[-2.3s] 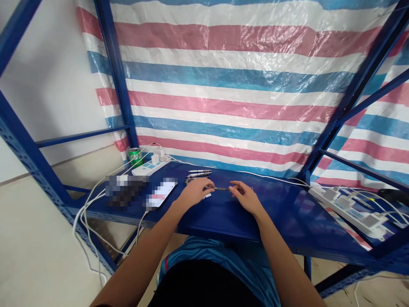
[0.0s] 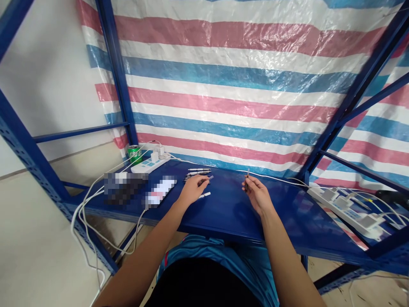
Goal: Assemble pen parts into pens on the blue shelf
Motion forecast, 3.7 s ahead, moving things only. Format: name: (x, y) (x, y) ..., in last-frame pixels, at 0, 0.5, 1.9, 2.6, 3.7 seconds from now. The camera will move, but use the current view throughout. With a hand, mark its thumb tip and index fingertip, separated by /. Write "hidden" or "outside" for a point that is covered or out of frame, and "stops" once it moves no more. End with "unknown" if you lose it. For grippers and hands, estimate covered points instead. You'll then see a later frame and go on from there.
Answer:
white pen barrel: (204, 195) (203, 196) (220, 193) stops
small dark pen tip piece: (247, 177) (252, 187) hidden hidden hidden
slim dark pen: hidden hidden (205, 184) (221, 191) (223, 189)
left hand: (208, 182)/(210, 181) (206, 197)/(207, 194) (203, 185)/(205, 186) (220, 194)/(223, 194) (130, 198)/(115, 187)
right hand: (246, 181)/(244, 178) (253, 191)/(254, 190) (236, 188)/(235, 187) (228, 193)/(227, 192) (231, 190)/(230, 191)

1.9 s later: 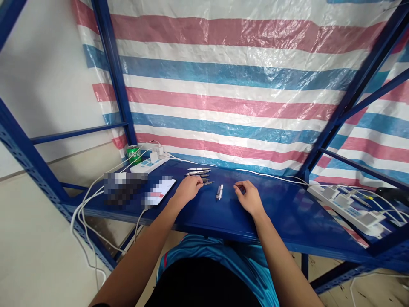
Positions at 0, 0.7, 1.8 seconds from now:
slim dark pen: (204, 183) (221, 190) (223, 188)
left hand: (203, 184)/(204, 186) (219, 193)/(222, 193) (130, 198)/(115, 187)
right hand: (236, 187)/(235, 186) (227, 193)/(227, 191) (230, 190)/(229, 190)

